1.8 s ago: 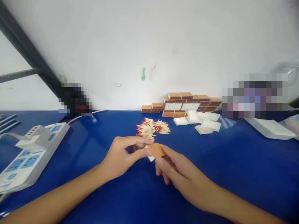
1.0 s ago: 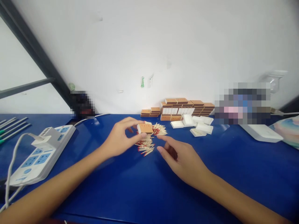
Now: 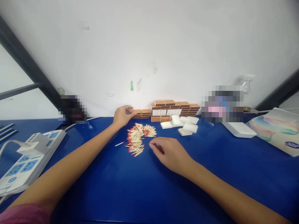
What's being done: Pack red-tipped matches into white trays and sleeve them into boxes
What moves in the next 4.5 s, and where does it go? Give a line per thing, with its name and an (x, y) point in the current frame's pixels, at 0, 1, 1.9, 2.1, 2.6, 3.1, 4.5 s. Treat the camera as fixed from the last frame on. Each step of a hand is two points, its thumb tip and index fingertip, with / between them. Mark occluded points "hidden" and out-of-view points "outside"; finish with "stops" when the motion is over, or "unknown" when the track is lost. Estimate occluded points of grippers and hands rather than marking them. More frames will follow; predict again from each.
white matchbox tray: (190, 127) (190, 127) (164, 138) (150, 157) (150, 160) (150, 160) (145, 152)
bunch of red-tipped matches: hidden hidden hidden hidden hidden (149, 136) (147, 148)
left hand: (136, 114)/(134, 109) (132, 143)/(133, 143) (142, 156)/(135, 153) (145, 167)/(139, 150) (145, 169)/(141, 157) (147, 169)/(146, 158) (143, 158)/(141, 149)
right hand: (154, 146)/(153, 152) (188, 114)/(189, 115) (165, 143)/(171, 144) (153, 162)/(158, 163) (155, 143)/(155, 144) (151, 136)/(152, 135) (150, 148)/(149, 148)

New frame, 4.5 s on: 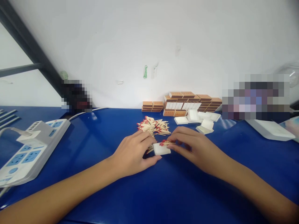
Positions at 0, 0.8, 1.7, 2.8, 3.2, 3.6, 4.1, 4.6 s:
white matchbox tray: (162, 149) (164, 156) (164, 158) (165, 159) (163, 159) (166, 155) (165, 155) (165, 152)
bunch of red-tipped matches: (165, 144) (163, 156) (163, 158) (164, 159) (163, 162) (165, 157) (165, 157) (165, 154)
left hand: (160, 156)/(156, 145) (163, 165)/(158, 152) (163, 165)/(157, 153) (163, 166)/(158, 154) (164, 164)/(155, 157) (163, 163)/(154, 152) (163, 163)/(155, 152) (163, 159)/(156, 149)
right hand: (170, 145)/(167, 145) (170, 154)/(169, 157) (166, 157)/(171, 161) (165, 156)/(164, 156) (162, 155)/(164, 159) (165, 148)/(167, 152) (166, 149)/(168, 152) (166, 146)/(166, 149)

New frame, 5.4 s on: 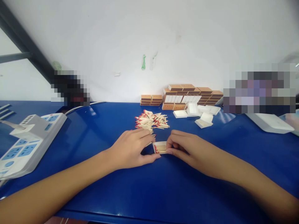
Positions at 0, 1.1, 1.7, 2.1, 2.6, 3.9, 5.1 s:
few red-tipped matches: hidden (164, 129) (164, 134) (161, 146) (161, 147) hidden hidden
right hand: (168, 148)/(172, 154) (167, 129)/(172, 131) (170, 135)/(172, 137) (166, 146)/(166, 147) (169, 139)/(171, 141) (227, 110)/(231, 110) (197, 114)/(199, 119)

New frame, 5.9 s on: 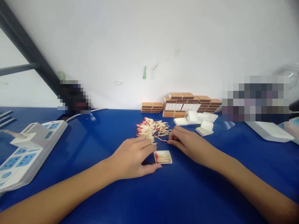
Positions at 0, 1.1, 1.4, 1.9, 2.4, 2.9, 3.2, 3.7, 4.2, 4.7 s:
white matchbox tray: (163, 157) (162, 155) (165, 158) (161, 153) (169, 164) (162, 156) (161, 154) (165, 160) (163, 157) (164, 157)
red-tipped match: (164, 141) (161, 152) hidden hidden hidden hidden hidden hidden hidden hidden
few red-tipped matches: hidden hidden hidden hidden (164, 134) (163, 137) (160, 152) hidden hidden hidden
left hand: (161, 166)/(155, 153) (162, 162)/(155, 151) (163, 165)/(158, 153) (160, 161)/(153, 152) (166, 173)/(159, 159) (161, 164)/(154, 153) (160, 161)/(151, 153) (165, 170)/(159, 157) (162, 166)/(155, 154) (162, 165)/(155, 156)
right hand: (170, 140)/(172, 142) (166, 151)/(168, 155) (168, 140)/(168, 143) (170, 136)/(171, 139) (168, 138)/(165, 135) (168, 136)/(170, 139) (164, 149)/(166, 153) (168, 135)/(167, 132) (169, 135)/(172, 137) (169, 137)/(173, 139)

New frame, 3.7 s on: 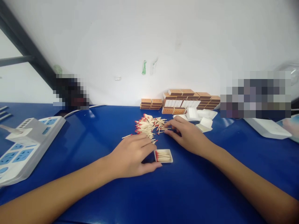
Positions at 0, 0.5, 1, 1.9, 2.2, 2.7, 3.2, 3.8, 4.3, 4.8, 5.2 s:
white matchbox tray: (164, 156) (161, 153) (163, 153) (162, 150) (161, 150) (161, 152) stops
few red-tipped matches: (166, 129) (164, 131) (164, 134) (169, 136) (164, 141) (160, 151) (159, 152) hidden hidden hidden hidden
left hand: (163, 166)/(157, 153) (160, 162)/(154, 150) (160, 161)/(153, 152) (160, 159)/(154, 148) (159, 158)/(151, 149) (161, 161)/(156, 148) (160, 160)/(153, 149) (161, 163)/(153, 153) (160, 162)/(154, 151) (160, 162)/(154, 151) (161, 162)/(152, 154)
right hand: (167, 131)/(166, 129) (168, 131)/(171, 133) (168, 134)/(172, 136) (174, 136)/(177, 139) (170, 141)/(172, 145) (167, 150)/(170, 152) (164, 152)/(169, 157) (170, 138)/(172, 142) (170, 154)/(175, 155) (171, 150)/(175, 154) (165, 153)/(167, 156)

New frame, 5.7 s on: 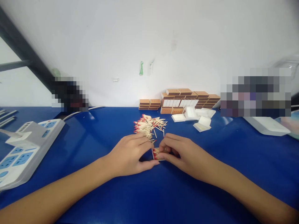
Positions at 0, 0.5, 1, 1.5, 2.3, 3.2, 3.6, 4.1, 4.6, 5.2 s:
red-tipped match: hidden hidden hidden hidden (161, 130) (158, 150) hidden hidden hidden hidden
red-tipped match: hidden hidden hidden hidden hidden hidden hidden (164, 129) (161, 140) (158, 147)
left hand: (160, 162)/(151, 153) (160, 162)/(153, 152) (159, 161)/(152, 153) (158, 161)/(152, 151) (158, 163)/(153, 152) (157, 159)/(150, 152) (159, 161)/(153, 152) (158, 159)/(153, 150) (156, 156)/(152, 146) (157, 158)/(152, 150)
right hand: (161, 154)/(164, 156) (161, 154)/(161, 156) (162, 151)/(164, 155) (170, 133)/(172, 136) (170, 134)/(163, 134) (161, 149)/(161, 153) (174, 129)/(175, 131) (168, 129)/(171, 132) (169, 138)/(171, 143) (163, 144)/(165, 148)

